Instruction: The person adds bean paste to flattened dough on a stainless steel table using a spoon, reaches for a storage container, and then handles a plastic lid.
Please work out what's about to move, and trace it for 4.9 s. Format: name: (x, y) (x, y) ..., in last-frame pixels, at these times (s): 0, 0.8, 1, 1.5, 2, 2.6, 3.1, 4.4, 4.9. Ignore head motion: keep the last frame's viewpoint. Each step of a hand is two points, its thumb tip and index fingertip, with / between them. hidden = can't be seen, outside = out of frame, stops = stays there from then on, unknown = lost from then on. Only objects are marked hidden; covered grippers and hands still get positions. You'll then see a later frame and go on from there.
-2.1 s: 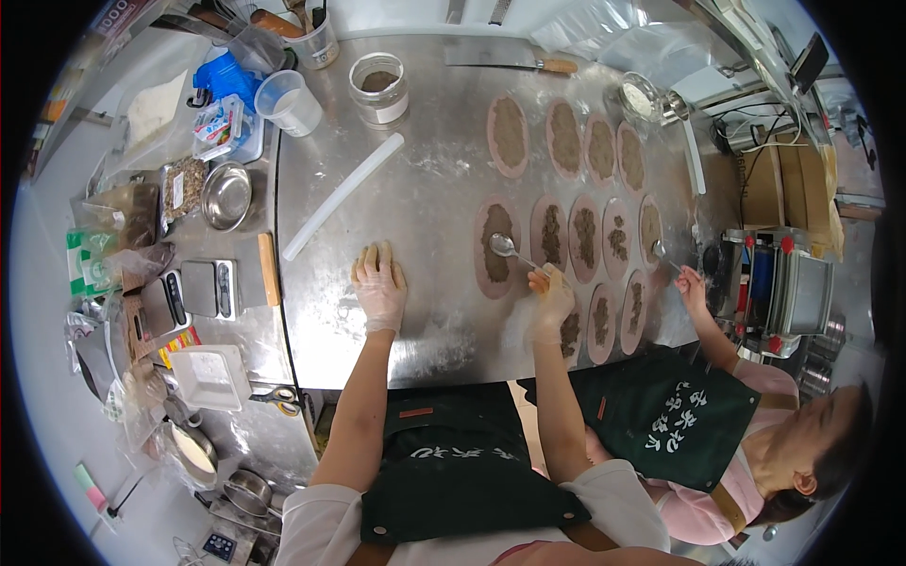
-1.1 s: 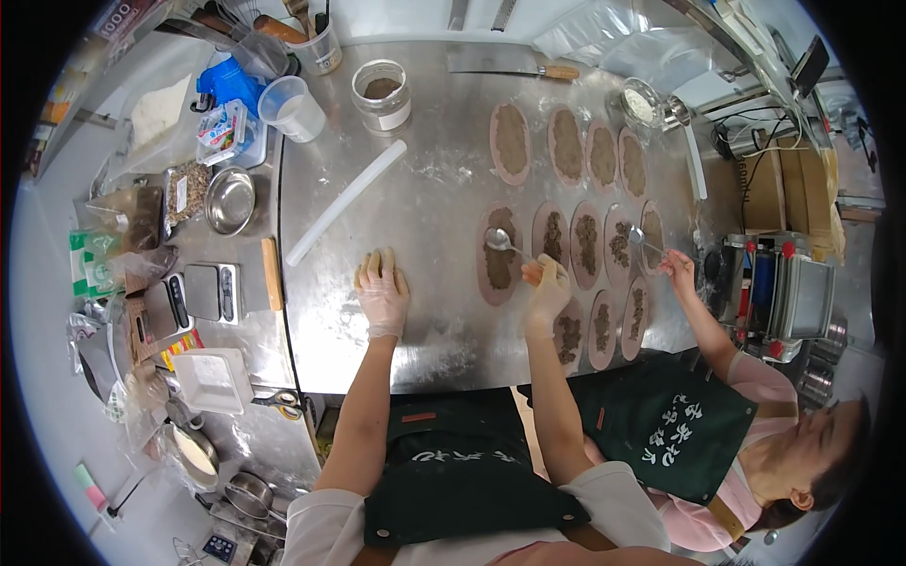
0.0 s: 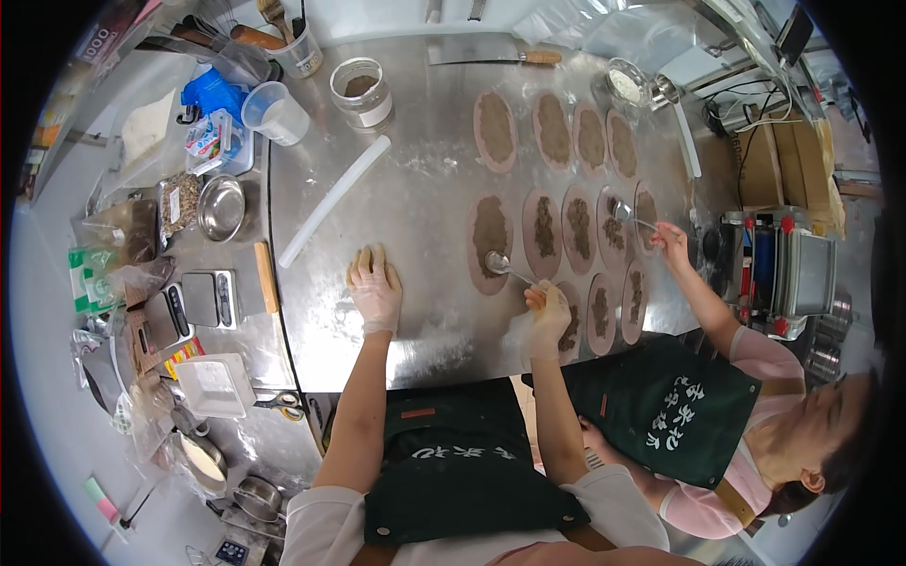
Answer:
long-handled metal spoon: (517, 276) (522, 286) (518, 264) (510, 253) (514, 243) (561, 237) (559, 238) (564, 238) (557, 236)
right hand: (554, 287)/(543, 283) (558, 297)/(549, 293) (555, 276)/(545, 272) (548, 264)/(537, 261) (549, 253)/(541, 251) (597, 250)/(586, 247) (594, 249)/(584, 247) stops

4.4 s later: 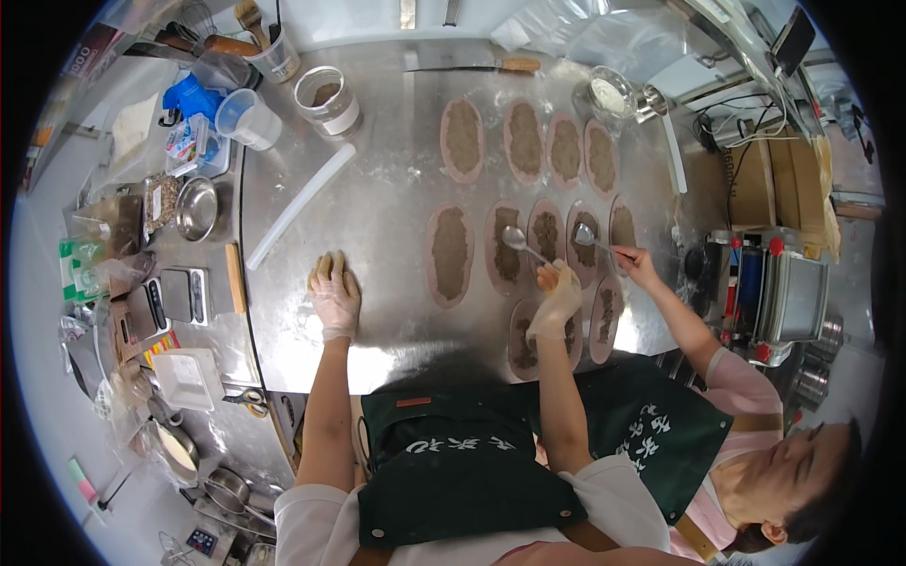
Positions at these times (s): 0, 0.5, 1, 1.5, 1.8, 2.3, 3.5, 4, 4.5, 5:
long-handled metal spoon: (532, 252) (523, 250) (526, 270) (533, 246) (535, 271) (528, 290) (535, 292) (531, 286) (530, 285) (534, 236)
right hand: (565, 264)/(556, 261) (558, 263)/(550, 259) (560, 282)/(551, 278) (569, 262)/(559, 258) (571, 287)/(562, 283) (565, 305)/(555, 300) (569, 312)/(560, 306) (568, 303)/(557, 298) (567, 299)/(558, 293) (568, 253)/(559, 247)

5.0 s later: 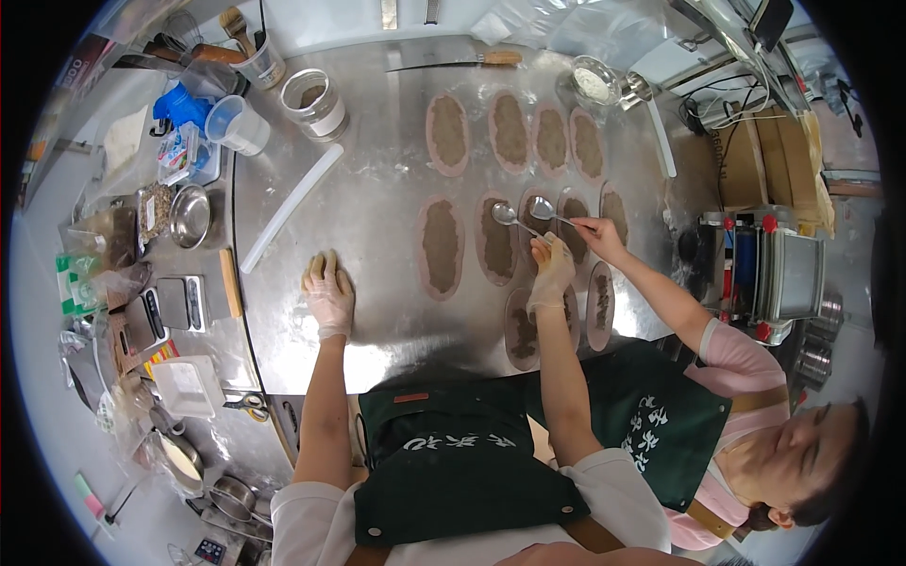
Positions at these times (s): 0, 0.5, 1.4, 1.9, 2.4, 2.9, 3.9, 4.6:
long-handled metal spoon: (522, 226) (515, 241) (539, 317) (548, 347) (538, 322) (543, 320) (533, 317) (541, 356)
left hand: (338, 273)/(331, 253) (338, 274)/(330, 254) (344, 311)/(336, 291) (357, 332)/(349, 313) stops
right hand: (557, 241)/(548, 236) (552, 251)/(543, 248) (567, 340)/(560, 332) (577, 369)/(569, 361) (568, 341)/(560, 335) (574, 335)/(567, 330) (564, 335)/(557, 328) (570, 371)/(564, 364)

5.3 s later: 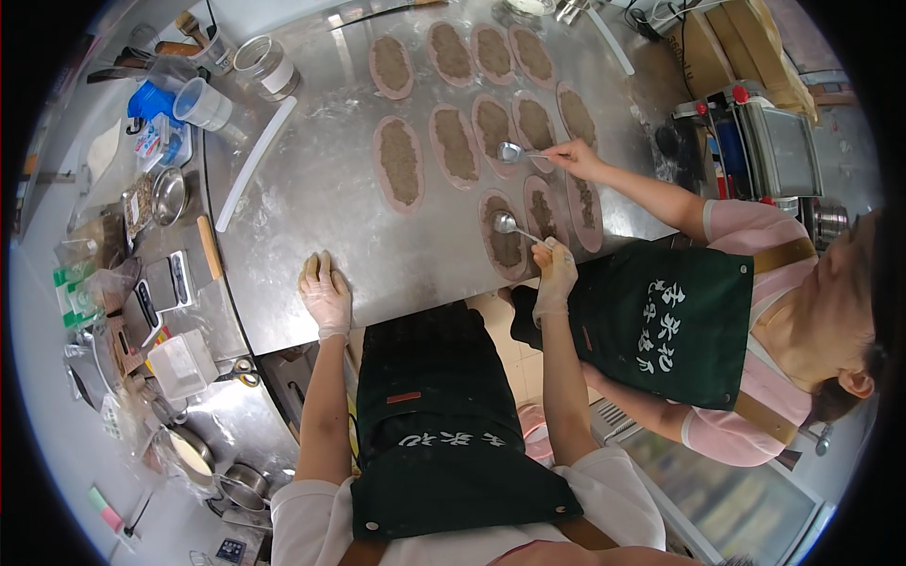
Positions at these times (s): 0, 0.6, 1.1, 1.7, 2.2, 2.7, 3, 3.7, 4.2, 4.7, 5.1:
long-handled metal spoon: (522, 233) (520, 227) (521, 227) (535, 255) (530, 275) (534, 277) (533, 275) (529, 281) (517, 238) (527, 258) (556, 234)
right hand: (558, 247)/(550, 243) (558, 238)/(547, 235) (554, 234)/(546, 230) (568, 271)/(559, 267) (565, 293)/(556, 287) (567, 288)/(559, 283) (565, 285)/(557, 280) (563, 296)/(553, 290) (552, 253)/(544, 248) (565, 274)/(555, 271) (591, 255)/(583, 249)

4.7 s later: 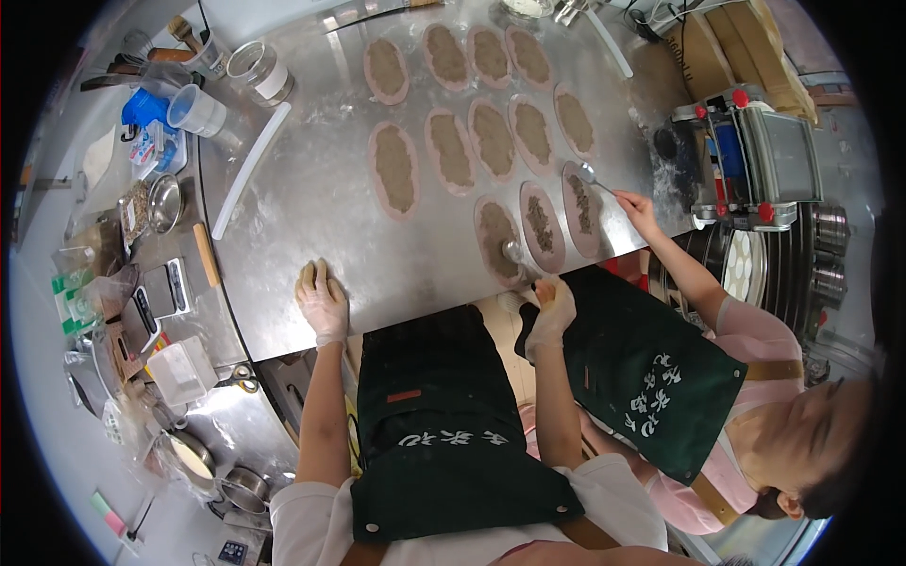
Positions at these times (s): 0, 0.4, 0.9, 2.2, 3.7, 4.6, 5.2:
long-handled metal spoon: (525, 265) (555, 241) (558, 218) (566, 259) (561, 242) (567, 238) (571, 269)
right hand: (563, 282)/(553, 278) (591, 262)/(582, 256) (591, 232)/(583, 227) (601, 274)/(591, 268) (593, 260)/(586, 254) (595, 258)/(588, 252) (600, 290)/(593, 282)

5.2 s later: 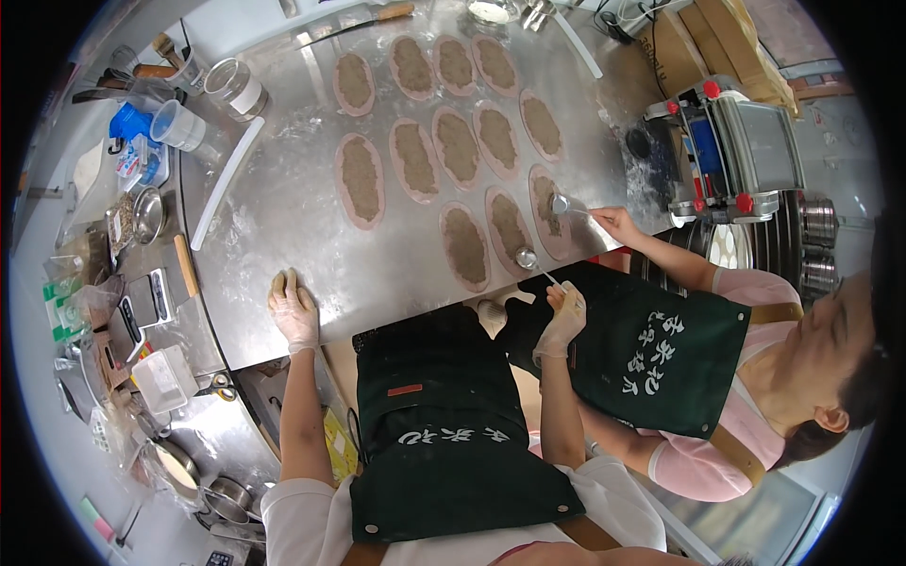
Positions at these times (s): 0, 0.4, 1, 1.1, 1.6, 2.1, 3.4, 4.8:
long-handled metal spoon: (542, 272) (544, 281) (539, 256) (538, 248) (535, 232) (530, 233) (541, 269) (525, 215)
right hand: (573, 291)/(566, 283) (574, 298)/(566, 292) (569, 269)/(560, 265) (569, 263)/(560, 259) (569, 249)/(561, 245) (562, 245)/(555, 242) (571, 283)/(563, 277) (556, 230)/(550, 225)

